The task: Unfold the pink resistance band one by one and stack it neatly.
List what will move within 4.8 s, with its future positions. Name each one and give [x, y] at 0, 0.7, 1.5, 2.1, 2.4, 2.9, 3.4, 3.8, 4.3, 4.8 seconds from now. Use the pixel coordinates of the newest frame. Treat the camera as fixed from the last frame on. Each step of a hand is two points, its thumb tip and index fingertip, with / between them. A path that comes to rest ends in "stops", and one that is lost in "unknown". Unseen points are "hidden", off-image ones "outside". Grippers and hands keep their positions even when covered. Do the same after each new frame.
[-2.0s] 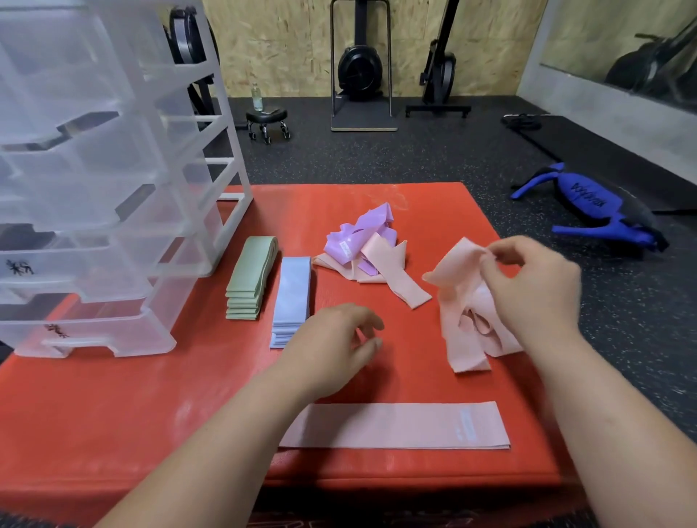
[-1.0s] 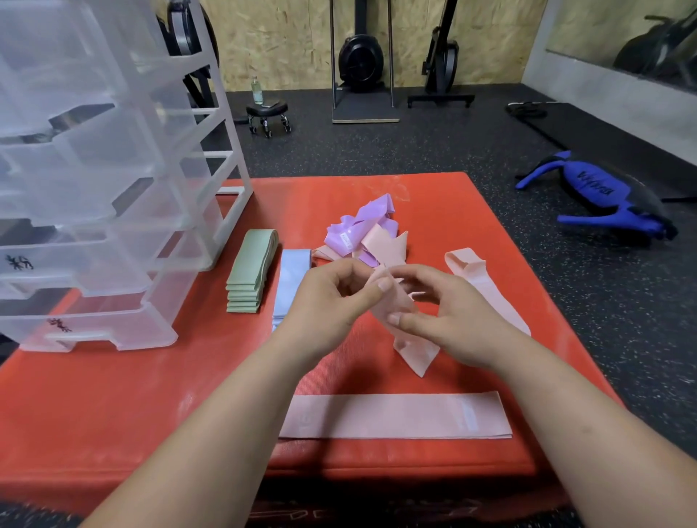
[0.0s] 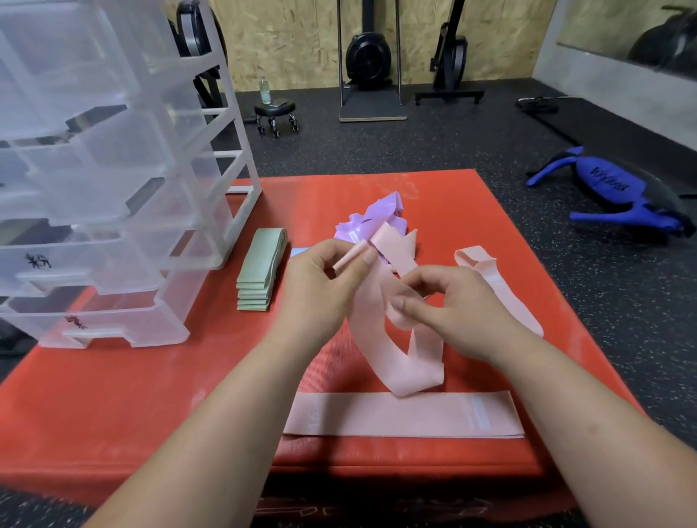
pink resistance band: [390, 343] [352, 304] [350, 320] [392, 338] [398, 389] [400, 414] [400, 417] [404, 424] [415, 417] [415, 417]
left hand: [370, 256]/[366, 267] [291, 225]/[294, 255] [303, 238]/[307, 272] [281, 321]/[276, 339] [294, 360]/[271, 384] [304, 383]/[281, 396] [303, 438]/[312, 378] [308, 444]/[314, 389] [387, 367]/[387, 331] [421, 329]/[420, 310]
right hand: [399, 302]/[394, 297] [456, 326]/[448, 310] [417, 318]/[419, 315] [514, 328]/[515, 320] [515, 377]/[517, 381] [517, 424]/[521, 430] [517, 452]/[493, 396] [514, 455]/[496, 404] [501, 319]/[501, 302] [476, 284]/[472, 269]

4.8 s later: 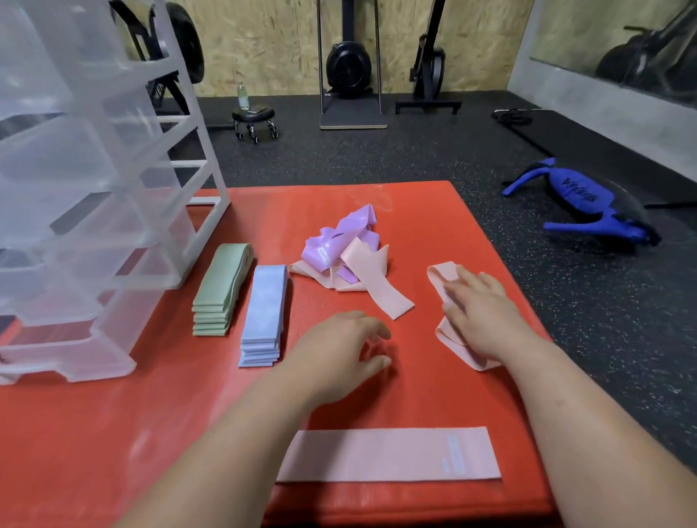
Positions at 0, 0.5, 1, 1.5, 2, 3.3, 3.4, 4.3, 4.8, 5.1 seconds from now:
pink resistance band: [452, 321] [446, 322] [400, 317] [414, 315] [411, 328] [366, 455] [365, 456] [372, 455] stops
left hand: [389, 355]/[389, 333] [395, 328]/[393, 300] [401, 302]/[394, 309] [385, 357]/[377, 342] [319, 339]/[316, 332] [258, 441]/[255, 412] [256, 465]/[260, 411] [291, 440]/[296, 379] [341, 361]/[346, 329] [348, 351]/[351, 322]
right hand: [448, 303]/[445, 287] [437, 292]/[432, 286] [417, 306]/[417, 280] [469, 268]/[470, 267] [495, 320]/[500, 321] [473, 453]/[475, 425] [477, 476]/[470, 421] [441, 430]/[433, 386] [388, 324]/[391, 298] [394, 302]/[399, 303]

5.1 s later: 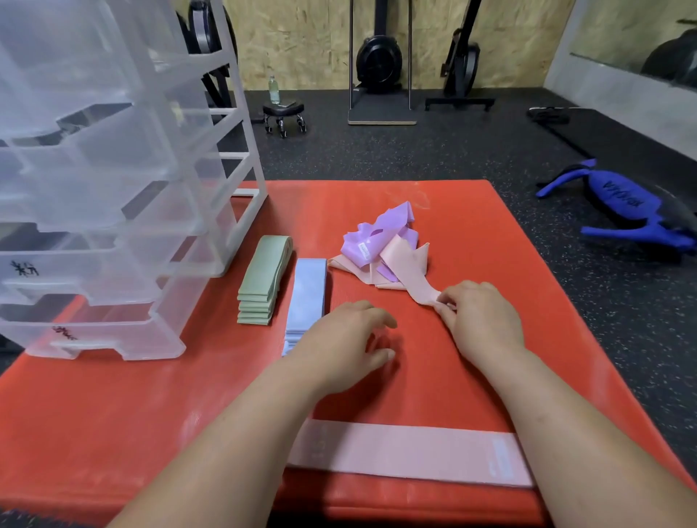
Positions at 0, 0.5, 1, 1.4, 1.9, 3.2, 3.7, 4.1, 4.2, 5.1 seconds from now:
pink resistance band: [407, 270] [445, 294] [463, 332] [474, 316] [461, 334] [409, 433] [409, 435] [411, 432] [409, 435] [414, 449]
left hand: [392, 348]/[395, 319] [412, 319]/[409, 284] [454, 331]/[456, 322] [424, 348]/[413, 347] [363, 336]/[366, 334] [300, 421]/[299, 401] [299, 476]/[323, 402] [303, 476]/[326, 408] [307, 478]/[327, 405] [363, 322]/[365, 299]
right hand: [436, 301]/[440, 303] [491, 290]/[484, 298] [475, 331]/[476, 330] [522, 291]/[521, 298] [555, 331]/[553, 335] [528, 454]/[538, 446] [532, 512]/[498, 437] [529, 501]/[498, 431] [524, 502]/[494, 430] [378, 311]/[389, 283]

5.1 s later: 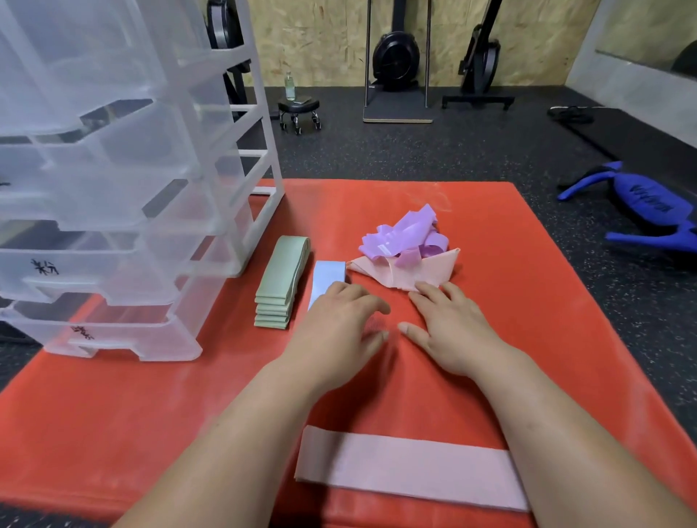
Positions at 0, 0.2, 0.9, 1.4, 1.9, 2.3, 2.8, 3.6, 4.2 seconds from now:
pink resistance band: [407, 272] [408, 281] [468, 338] [456, 324] [446, 334] [450, 342] [464, 322] [475, 334] [465, 295]
left hand: [385, 331]/[388, 306] [386, 332]/[388, 308] [433, 373]/[434, 349] [438, 311]/[443, 303] [435, 318]/[445, 326] [446, 326]/[451, 325] [423, 285]/[431, 278] [408, 319]/[409, 324] [368, 271]/[372, 272]
right hand: [400, 319]/[410, 289] [420, 315]/[424, 306] [491, 356]/[500, 344] [478, 302]/[474, 303] [471, 328]/[461, 316] [457, 351]/[445, 327] [472, 347]/[482, 343] [552, 320]/[547, 325] [581, 338]/[577, 309]

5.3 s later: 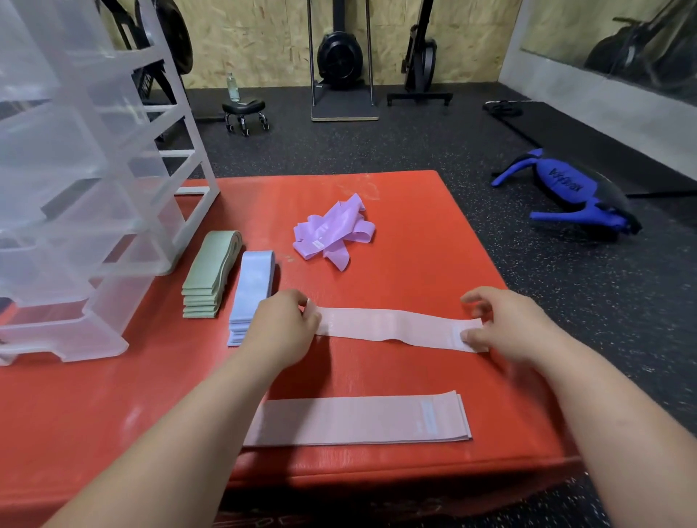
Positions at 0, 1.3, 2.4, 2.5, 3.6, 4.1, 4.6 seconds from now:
pink resistance band: [394, 327] [351, 396] [347, 421] [349, 420] hidden hidden hidden
left hand: [312, 304]/[307, 305] [224, 376]/[216, 388] [249, 461]/[265, 378] [250, 457]/[269, 383] [341, 439]/[349, 375] [338, 439]/[351, 385] [340, 442]/[351, 391]
right hand: [464, 337]/[457, 303] [462, 381]/[467, 361] [451, 458]/[428, 389] [452, 452]/[429, 391] [450, 419]/[449, 386] [459, 423]/[455, 388] [449, 426]/[455, 394]

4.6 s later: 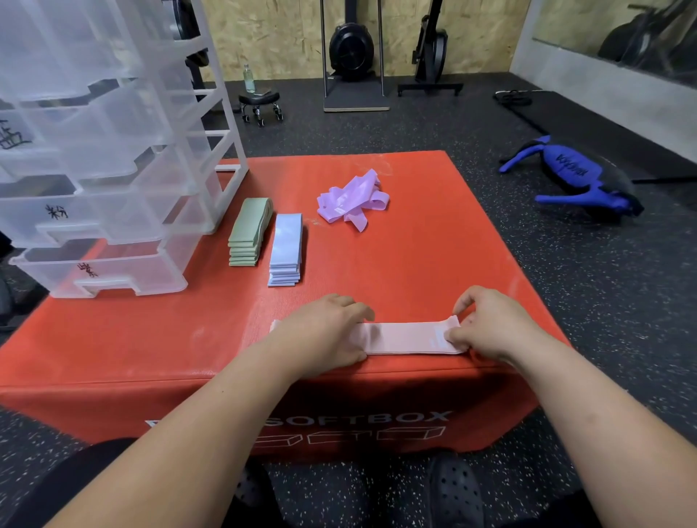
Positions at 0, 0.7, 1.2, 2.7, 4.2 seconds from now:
stack of flat pink resistance bands: [376, 337] [373, 341] [368, 336] [291, 332] [300, 329]
left hand: [364, 350]/[372, 314] [398, 300]/[398, 302] [384, 306]/[377, 284] [244, 318]/[242, 293] [298, 358]/[301, 296]
right hand: [452, 341]/[457, 318] [421, 306]/[424, 284] [400, 335]/[401, 279] [316, 353]/[312, 309] [326, 330]/[319, 296]

